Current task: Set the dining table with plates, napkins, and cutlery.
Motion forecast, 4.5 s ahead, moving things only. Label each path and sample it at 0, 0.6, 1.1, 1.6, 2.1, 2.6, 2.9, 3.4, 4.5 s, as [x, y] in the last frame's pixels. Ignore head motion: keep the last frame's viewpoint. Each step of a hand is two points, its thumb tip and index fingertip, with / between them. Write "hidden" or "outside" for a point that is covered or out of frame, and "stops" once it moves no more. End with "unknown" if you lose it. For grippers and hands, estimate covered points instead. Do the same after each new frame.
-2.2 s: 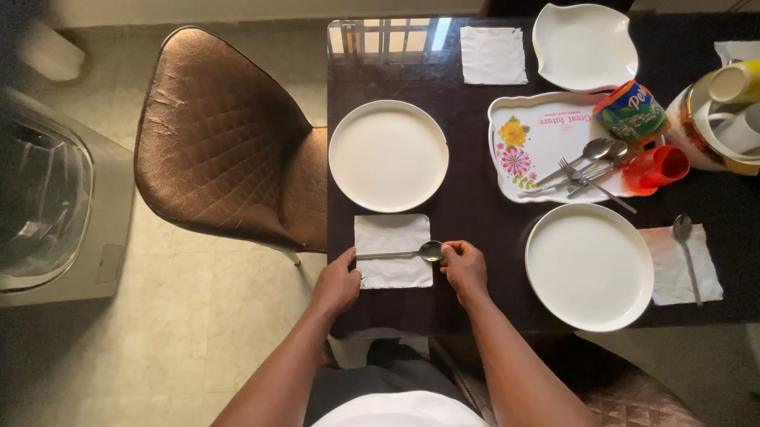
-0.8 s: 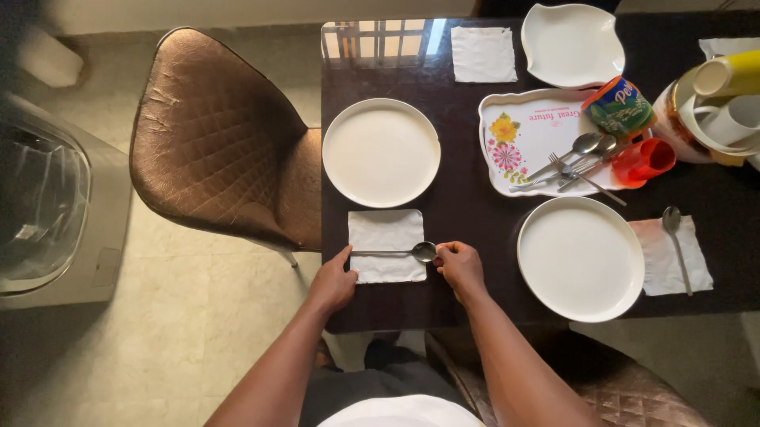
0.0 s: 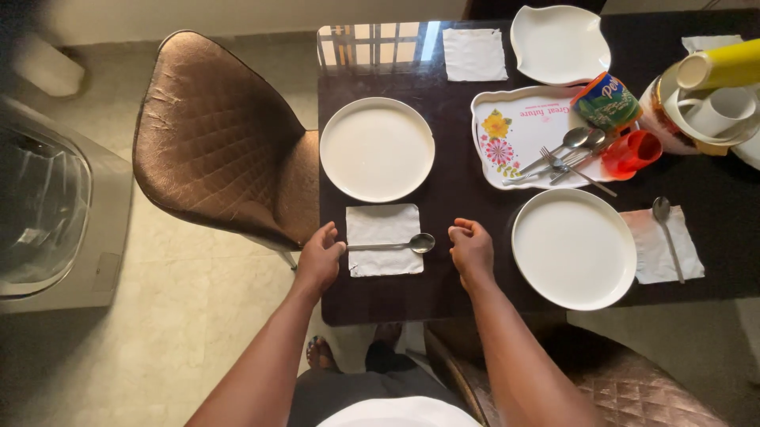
left hand: [342, 245]/[331, 224] [320, 210]/[320, 187] [296, 272]/[306, 246] [331, 327]/[345, 296] [445, 398]/[456, 361] outside outside outside outside
right hand: [451, 228]/[454, 222] [439, 208]/[438, 198] [413, 292]/[414, 276] [451, 385]/[452, 358] outside outside outside outside outside

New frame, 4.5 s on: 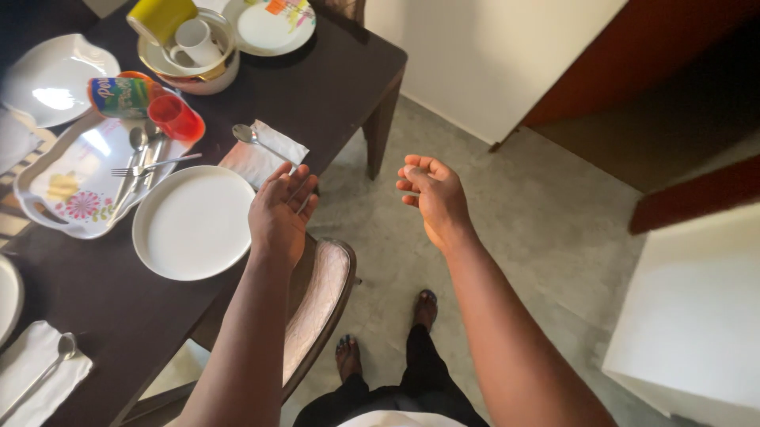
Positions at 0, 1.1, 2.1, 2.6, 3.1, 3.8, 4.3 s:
left hand: [283, 181]/[289, 165] [341, 96]/[334, 89] [280, 43]/[277, 38] [238, 36]/[231, 35] [228, 49]/[221, 51] [178, 78]/[170, 79] [117, 128]/[110, 125]
right hand: [410, 169]/[405, 161] [462, 65]/[451, 66] outside outside outside outside [184, 41]/[179, 48]

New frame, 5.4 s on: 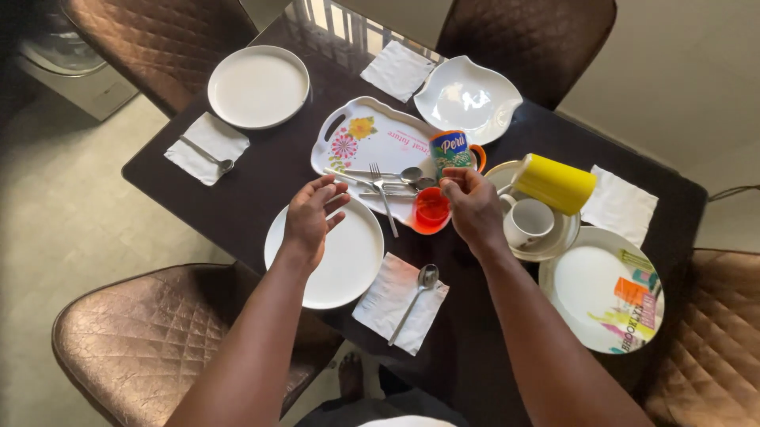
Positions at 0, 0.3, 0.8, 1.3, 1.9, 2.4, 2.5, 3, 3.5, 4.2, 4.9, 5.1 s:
long-handled steel spoon: [385, 174] [385, 174] [376, 174] [375, 172] [385, 152] [380, 145] [376, 157] [352, 222] [324, 251] [278, 285] [225, 320] [232, 339]
left hand: [329, 187]/[334, 178] [335, 182]/[336, 175] [343, 177]/[339, 172] [334, 182]/[330, 175] [324, 195]/[321, 187] [317, 204]/[315, 195] [315, 207]/[312, 196] [304, 233]/[304, 221] [315, 271]/[327, 262] [243, 306]/[254, 289] [173, 379]/[194, 346] [179, 404]/[195, 372]
right hand: [445, 181]/[444, 173] [418, 176]/[421, 167] [398, 174]/[400, 175] [401, 178]/[403, 176] [404, 165]/[405, 165] [410, 150]/[405, 145] [411, 156]/[406, 150] [383, 189]/[379, 187] [323, 229]/[329, 213] [274, 317]/[283, 307] [251, 353]/[247, 350] [269, 370]/[265, 364]

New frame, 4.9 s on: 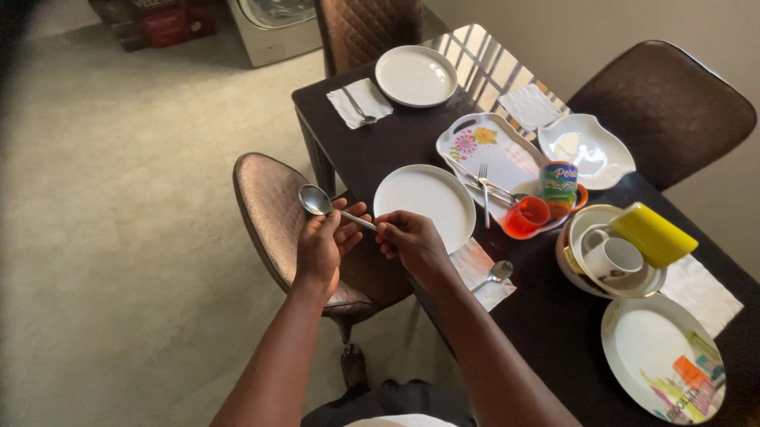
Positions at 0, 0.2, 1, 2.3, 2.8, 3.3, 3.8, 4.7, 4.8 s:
long-handled steel spoon: [346, 213] [347, 232] [338, 295] [120, 317] [81, 307] [55, 263] [59, 216] [46, 132] [44, 128]
left hand: [330, 211]/[346, 202] [329, 228]/[342, 217] [315, 297]/[323, 281] [115, 318]/[133, 297] [65, 312]/[85, 290] [36, 269]/[57, 250] [40, 219]/[61, 204] [30, 132]/[49, 125] [29, 127]/[48, 121]
right hand: [381, 224]/[375, 224] [388, 241]/[382, 240] [395, 288]/[384, 284] [170, 321]/[172, 315] [147, 296]/[152, 293] [115, 236]/[117, 238] [116, 188]/[116, 193] [92, 121]/[99, 127] [89, 117]/[96, 123]

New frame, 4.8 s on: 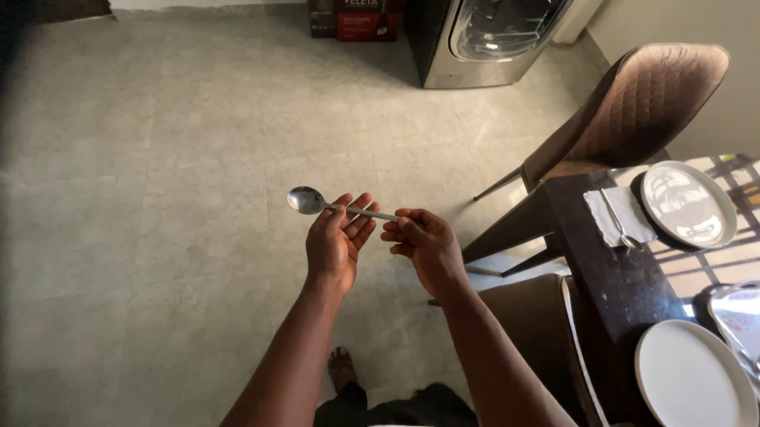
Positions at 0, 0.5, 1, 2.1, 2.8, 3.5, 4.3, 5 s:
long-handled steel spoon: [347, 209] [335, 173] [335, 107] [373, 34] outside outside outside outside
left hand: [337, 206]/[349, 197] [327, 169]/[338, 163] [327, 104]/[336, 100] [364, 26]/[376, 28] outside outside outside outside
right hand: [404, 216]/[396, 215] [388, 178]/[382, 180] [384, 109]/[379, 113] [415, 45]/[409, 50] [399, 9]/[396, 16] outside outside outside

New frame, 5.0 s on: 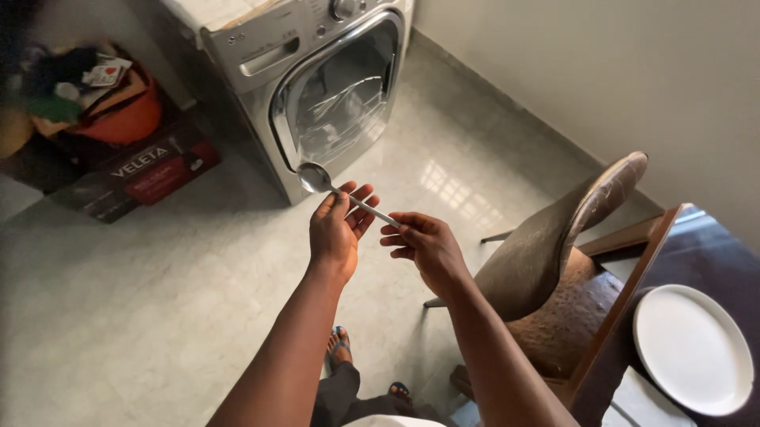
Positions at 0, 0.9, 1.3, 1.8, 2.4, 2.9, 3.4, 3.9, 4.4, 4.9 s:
long-handled steel spoon: [350, 198] [376, 143] [444, 123] [483, 100] [467, 51] [468, 31] [475, 27] [532, 31] [611, 37] [639, 50]
left hand: [341, 193]/[354, 184] [367, 135]/[379, 129] [437, 115]/[448, 115] [478, 91]/[488, 88] [465, 40]/[476, 41] [465, 18]/[477, 25] [472, 15]/[482, 26] [533, 20]/[537, 36] [573, 42]/[571, 54] [605, 42]/[604, 53]
right hand: [403, 223]/[389, 218] [432, 160]/[424, 156] [489, 144]/[476, 144] [533, 123]/[520, 122] [514, 73]/[503, 75] [495, 47]/[485, 50] [490, 30]/[477, 37] [535, 28]/[525, 32] [604, 33]/[599, 37] [679, 52]/[694, 68]

